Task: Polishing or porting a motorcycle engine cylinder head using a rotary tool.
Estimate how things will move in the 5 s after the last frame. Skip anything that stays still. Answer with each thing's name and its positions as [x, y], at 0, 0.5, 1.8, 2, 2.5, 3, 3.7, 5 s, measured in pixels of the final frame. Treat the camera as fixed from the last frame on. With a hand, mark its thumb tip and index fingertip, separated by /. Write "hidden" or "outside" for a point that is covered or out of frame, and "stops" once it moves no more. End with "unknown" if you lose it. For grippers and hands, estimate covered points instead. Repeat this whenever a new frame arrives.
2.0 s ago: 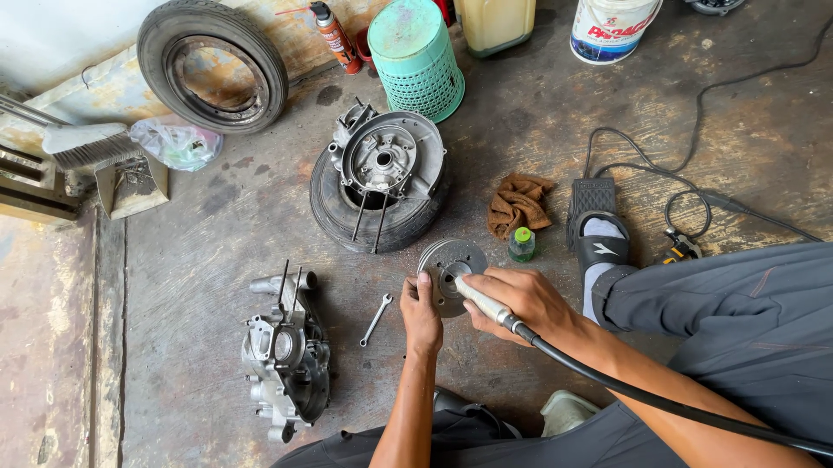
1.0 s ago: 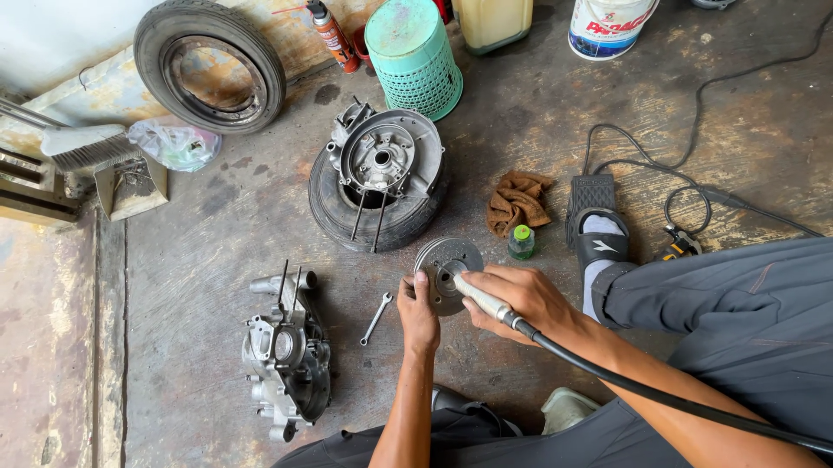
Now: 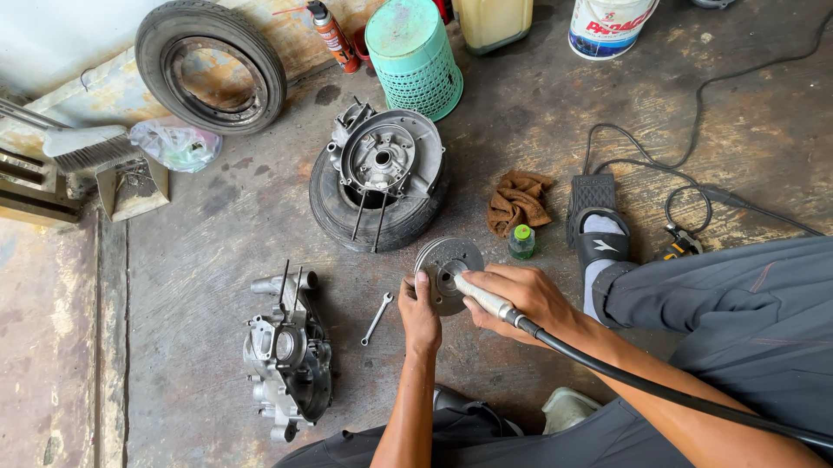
round finned metal cylinder head: [449, 272] [451, 270] [452, 278] [455, 284] [460, 286] [458, 283] [476, 277] [416, 285]
silver rotary tool handpiece with black flexible shaft: [487, 299] [487, 301] [514, 252] [517, 247] [514, 247] [525, 236] [526, 239] [526, 266]
left hand: [419, 271]/[426, 289] [422, 271]/[427, 288] [404, 274]/[430, 269] [405, 276]/[438, 271] [407, 276]/[440, 275] [419, 283]/[429, 286] [476, 288]/[439, 279] [362, 294]/[442, 256]
right hand: [469, 301]/[461, 279] [469, 302]/[462, 282] [497, 254]/[491, 229] [500, 250]/[497, 219] [497, 249]/[495, 216] [504, 236]/[503, 210] [507, 235]/[511, 219] [505, 266]/[502, 236]

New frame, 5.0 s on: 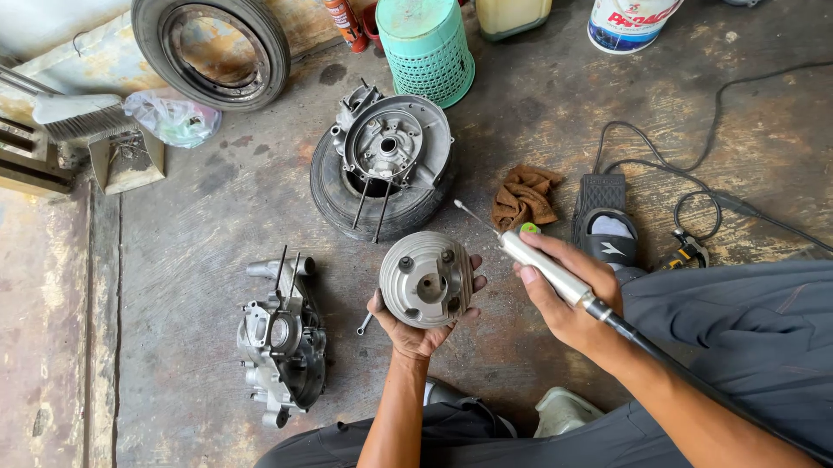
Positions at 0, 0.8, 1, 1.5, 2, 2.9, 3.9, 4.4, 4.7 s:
round finned metal cylinder head: [426, 279] [491, 272] [488, 279] [491, 290] [495, 289] [454, 263] [457, 265] stops
silver rotary tool handpiece with black flexible shaft: [547, 269] [547, 245] [536, 247] [519, 252] [531, 244] [545, 306] [501, 324] stops
left hand: [370, 287]/[453, 251] [442, 277]/[462, 255] [471, 279]/[470, 267] [444, 270]/[480, 272] [441, 270]/[496, 274] [398, 261]/[451, 248] [401, 258]/[453, 251] stops
right hand: [524, 268]/[523, 236] [530, 238]/[536, 215] [519, 244]/[525, 213] [502, 257]/[503, 220] [517, 246]/[519, 213] [527, 305]/[509, 269] [485, 325]/[471, 300] stops

